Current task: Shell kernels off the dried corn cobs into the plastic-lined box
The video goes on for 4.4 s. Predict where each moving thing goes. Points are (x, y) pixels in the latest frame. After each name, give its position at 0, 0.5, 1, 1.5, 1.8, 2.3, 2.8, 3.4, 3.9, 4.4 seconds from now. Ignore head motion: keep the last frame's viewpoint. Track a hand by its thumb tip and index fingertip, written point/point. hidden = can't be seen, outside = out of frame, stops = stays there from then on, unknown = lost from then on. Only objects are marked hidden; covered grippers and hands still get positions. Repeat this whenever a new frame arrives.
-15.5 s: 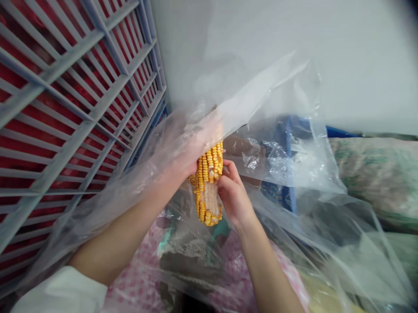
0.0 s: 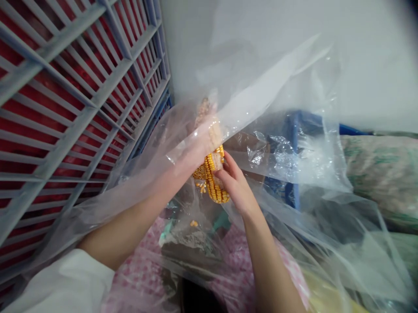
dried yellow corn cob: (215, 163) (214, 157) (224, 153) (224, 168) (224, 166) (223, 167) (224, 167) (224, 168) (224, 168) (227, 175)
right hand: (217, 171)/(218, 149) (212, 172)/(222, 151) (215, 171)/(231, 149) (279, 155)/(274, 150) (276, 158)/(272, 148) (259, 171)/(269, 162) (284, 170)/(283, 174) (264, 166)/(258, 162) (259, 163)/(256, 169) (240, 155)/(231, 163)

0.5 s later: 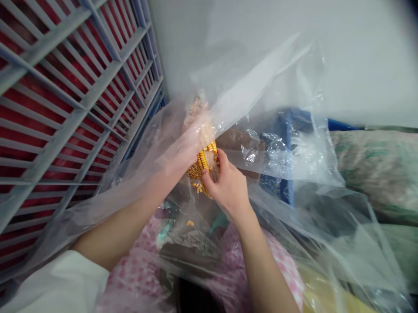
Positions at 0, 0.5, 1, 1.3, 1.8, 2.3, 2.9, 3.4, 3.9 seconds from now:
dried yellow corn cob: (207, 156) (217, 152) (216, 167) (216, 164) (215, 165) (216, 166) (216, 166) (216, 167) (219, 174)
right hand: (205, 171)/(215, 150) (208, 170)/(224, 148) (269, 152)/(266, 147) (266, 155)/(263, 145) (252, 168)/(261, 159) (275, 166)/(274, 171) (257, 164)/(251, 160) (251, 160)/(249, 167) (232, 154)/(224, 162)

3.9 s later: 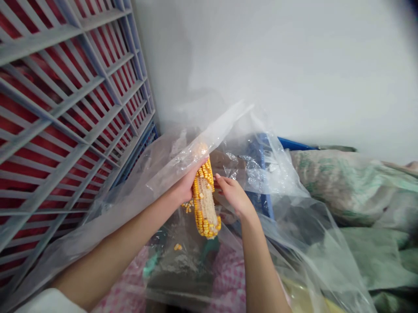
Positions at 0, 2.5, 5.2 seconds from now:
dried yellow corn cob: (204, 193) (198, 182) (190, 170)
left hand: (210, 157)/(210, 166) (216, 165)/(209, 158) (201, 149)/(193, 148)
right hand: (215, 175)/(209, 182) (209, 189)/(209, 199) (211, 183)/(212, 195)

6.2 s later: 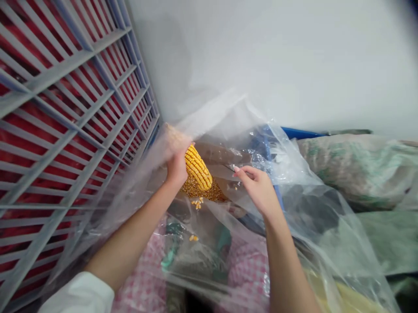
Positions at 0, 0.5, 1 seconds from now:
green-handled screwdriver: (239, 172) (238, 170) (323, 200)
right hand: (236, 168)/(234, 179) (237, 164)/(231, 167) outside/(329, 222)

